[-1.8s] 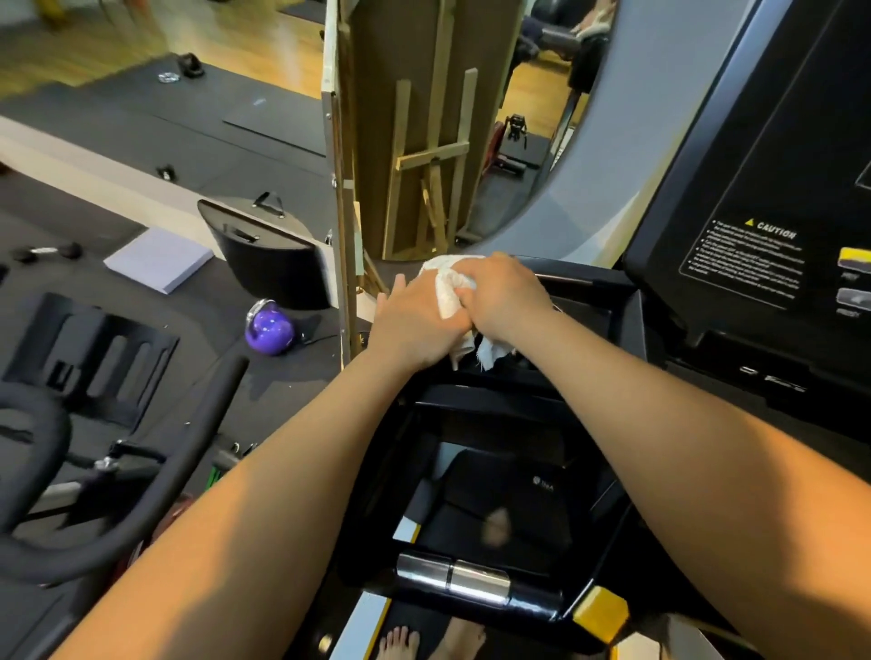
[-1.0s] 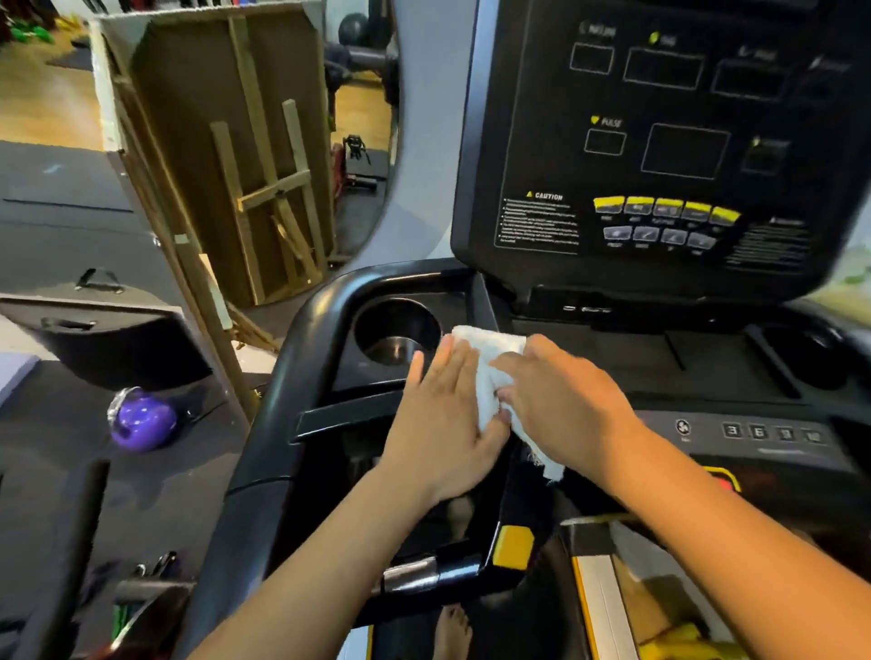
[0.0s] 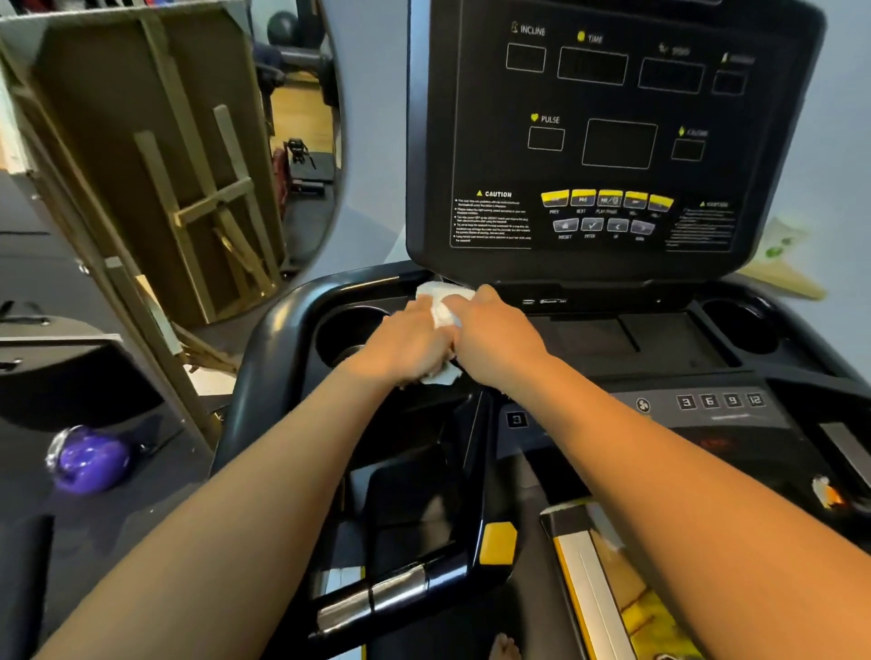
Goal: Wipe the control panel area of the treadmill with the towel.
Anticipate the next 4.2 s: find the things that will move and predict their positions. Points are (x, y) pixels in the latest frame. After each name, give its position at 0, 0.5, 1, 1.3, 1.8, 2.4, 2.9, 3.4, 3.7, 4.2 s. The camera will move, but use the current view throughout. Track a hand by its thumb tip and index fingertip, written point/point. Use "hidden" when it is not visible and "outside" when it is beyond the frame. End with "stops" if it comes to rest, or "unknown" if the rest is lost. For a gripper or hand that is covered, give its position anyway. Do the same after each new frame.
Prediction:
white towel: (442, 316) (535, 351) (541, 368) (617, 376) (636, 379) (547, 374) (629, 340) (633, 342) (639, 360) (612, 365)
left hand: (458, 326)/(436, 326) (540, 360)/(519, 332) (549, 370)/(528, 355) (624, 387)/(585, 388) (642, 390)/(599, 386) (571, 378)/(533, 376) (650, 352)/(599, 356) (658, 351)/(602, 348) (671, 373)/(616, 356) (596, 377)/(580, 367)
right hand: (460, 332)/(448, 307) (548, 360)/(535, 340) (555, 373)/(539, 347) (633, 386)/(613, 357) (658, 382)/(627, 357) (557, 372)/(529, 345) (631, 342)/(608, 325) (642, 334)/(609, 314) (656, 354)/(621, 329) (634, 352)/(589, 339)

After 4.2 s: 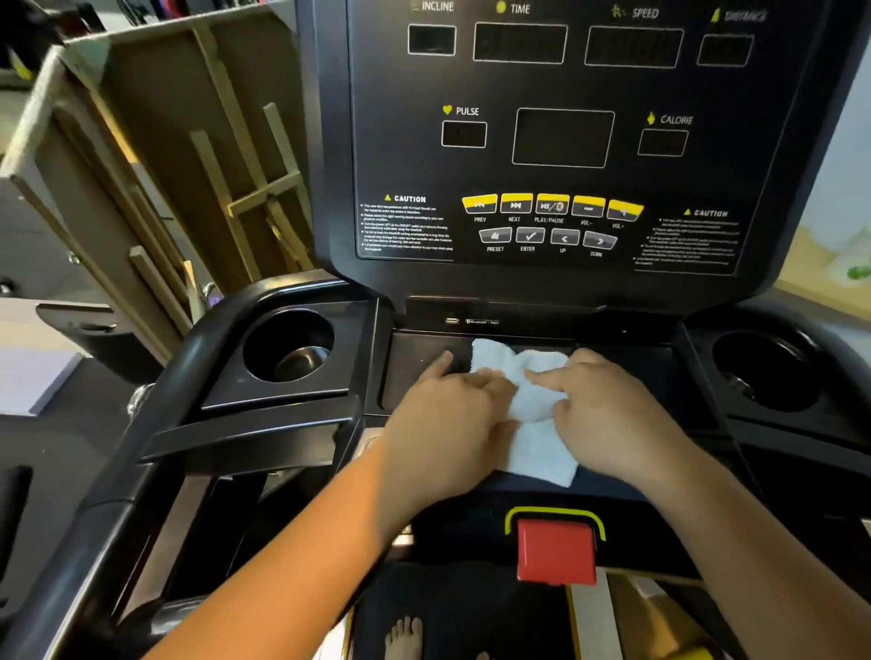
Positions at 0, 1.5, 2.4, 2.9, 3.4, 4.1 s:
white towel: (531, 406) (672, 415) (666, 387) (676, 403) (521, 400) (543, 398)
left hand: (499, 418)/(495, 403) (686, 448)/(655, 395) (682, 403)/(652, 365) (656, 402)/(635, 399) (507, 422)/(486, 438) (522, 416)/(513, 406)
right hand: (561, 394)/(516, 371) (699, 408)/(682, 373) (689, 382)/(666, 338) (691, 363)/(707, 377) (541, 376)/(570, 379) (549, 420)/(532, 405)

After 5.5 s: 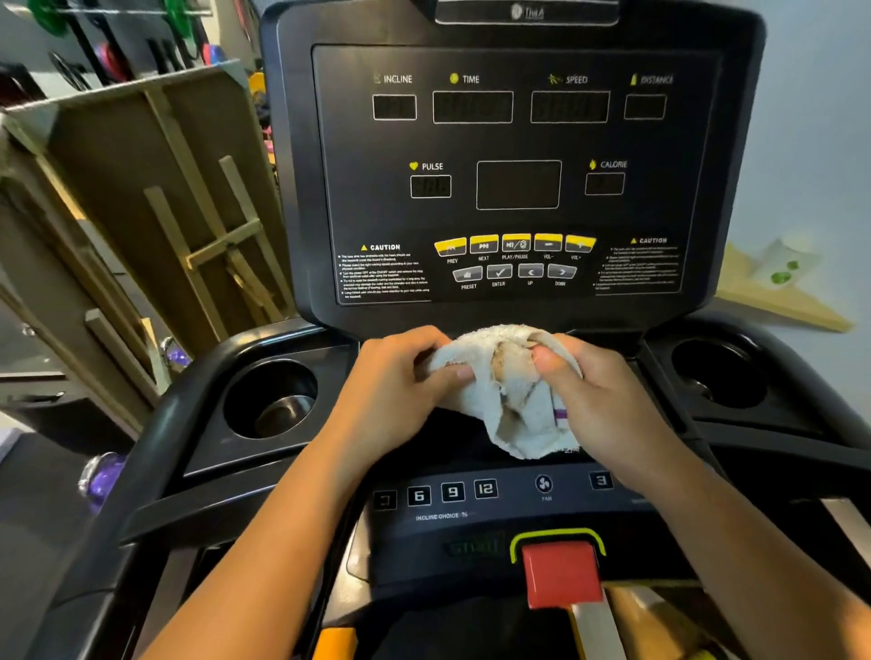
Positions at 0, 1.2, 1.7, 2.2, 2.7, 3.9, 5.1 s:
white towel: (506, 385) (511, 357) (503, 398) (469, 425) (485, 428) (493, 437) (659, 382)
left hand: (470, 368)/(459, 367) (439, 312)/(460, 336) (349, 332)/(370, 338) (359, 332)/(376, 356) (335, 391)/(354, 372) (469, 419)/(472, 407) (605, 288)/(623, 281)
right hand: (535, 349)/(507, 354) (574, 297)/(512, 312) (637, 321)/(625, 339) (560, 414)/(576, 393) (619, 370)/(617, 341) (590, 344)/(590, 291) (735, 313)/(714, 312)

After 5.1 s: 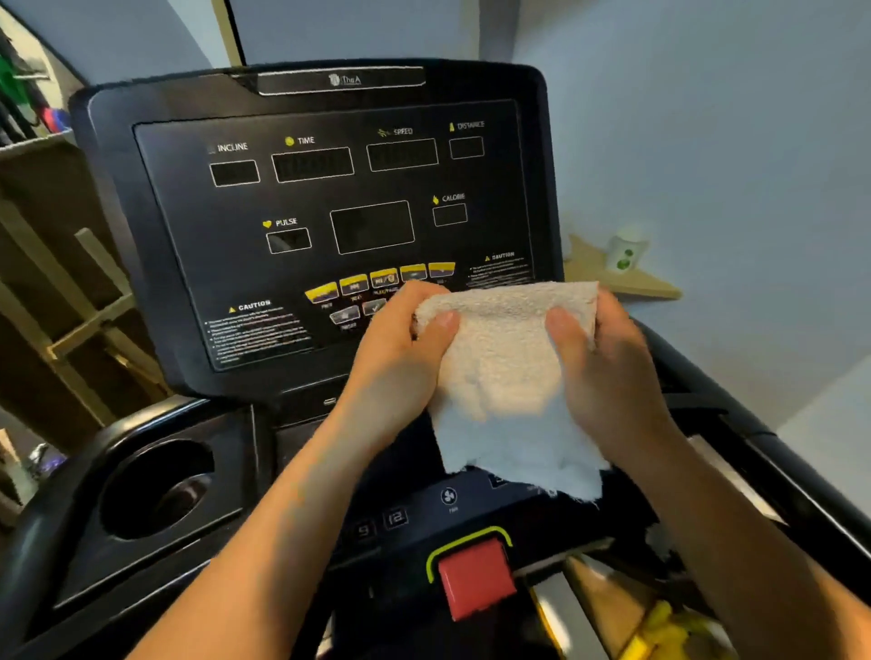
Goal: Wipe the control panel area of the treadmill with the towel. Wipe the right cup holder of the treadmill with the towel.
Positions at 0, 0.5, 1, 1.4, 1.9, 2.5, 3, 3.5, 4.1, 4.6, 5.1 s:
white towel: (512, 381) (596, 421) (538, 382) (568, 393) (543, 364) (543, 352) (555, 362) (556, 360) (556, 384) (535, 353) (584, 319)
left hand: (451, 309)/(463, 301) (545, 406)/(561, 379) (517, 391)/(531, 369) (562, 396)/(531, 372) (577, 397)/(537, 360) (571, 395)/(538, 356) (571, 391)/(536, 353) (569, 390)/(535, 356) (567, 392)/(543, 359) (563, 384)/(545, 371) (584, 393)/(567, 391)
right hand: (553, 311)/(541, 313) (620, 346)/(626, 346) (536, 373)/(532, 342) (582, 383)/(550, 367) (543, 359)/(522, 333) (533, 353)/(523, 329) (566, 378)/(539, 364) (577, 386)/(545, 367) (581, 393)/(554, 384) (546, 352)/(525, 333) (608, 303)/(591, 294)

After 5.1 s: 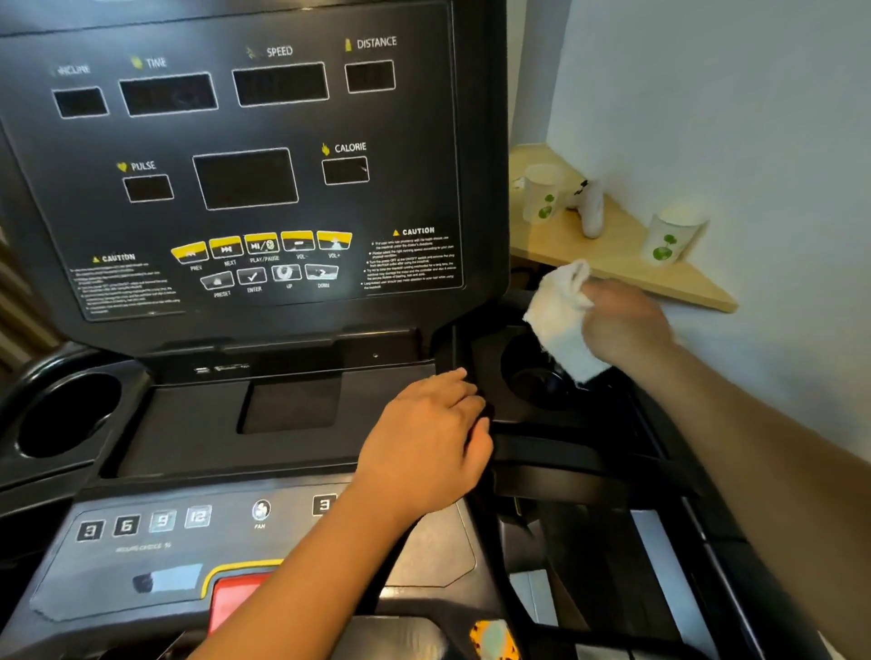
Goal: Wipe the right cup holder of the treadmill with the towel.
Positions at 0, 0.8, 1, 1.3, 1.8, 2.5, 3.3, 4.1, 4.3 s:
white towel: (566, 321) (617, 318) (682, 218) (594, 309) (589, 306) (639, 345) (622, 354) (573, 400) (561, 386)
left hand: (482, 425)/(480, 414) (476, 420)/(475, 414) (478, 420)/(476, 414) (482, 419)/(477, 414) (480, 421)/(477, 409) (479, 420)/(480, 404) (477, 415)/(482, 398) (466, 412)/(478, 393) (467, 414)/(479, 396)
right hand: (597, 307)/(586, 290) (630, 276)/(629, 290) (696, 213)/(697, 217) (589, 333)/(585, 307) (564, 336)/(558, 309) (636, 370)/(636, 354) (613, 390)/(603, 369) (585, 415)/(556, 399) (583, 399)/(547, 390)

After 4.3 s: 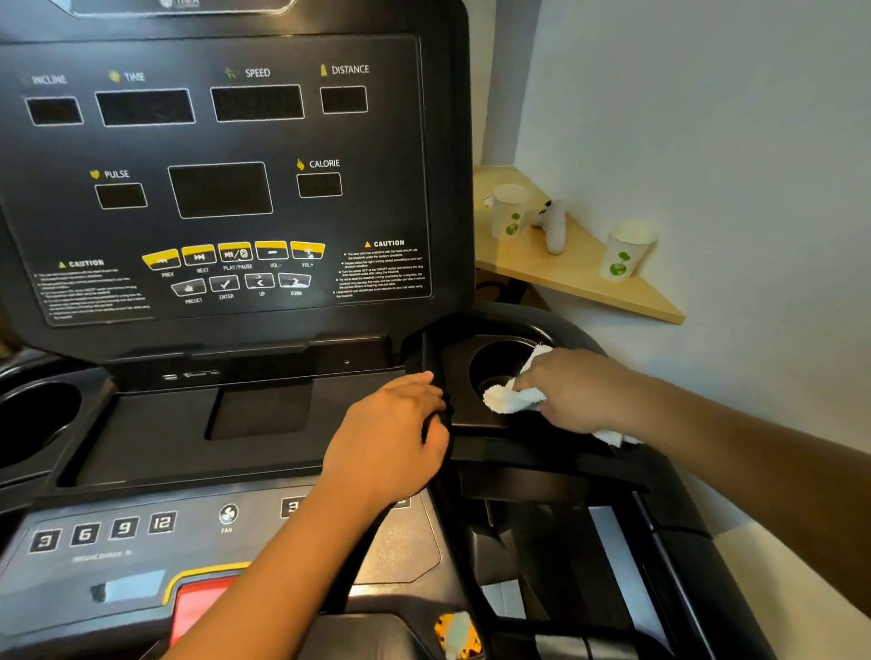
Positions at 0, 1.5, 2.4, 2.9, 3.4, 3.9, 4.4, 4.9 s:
white towel: (524, 391) (514, 391) (511, 396) (512, 385) (501, 391) (534, 384) (520, 382) (519, 361)
right hand: (544, 402)/(512, 395) (494, 390)/(502, 383) (494, 383)/(505, 386) (523, 371)/(478, 361) (512, 403)/(492, 380) (553, 407)/(555, 400) (542, 384)/(539, 373) (543, 369)/(555, 357)

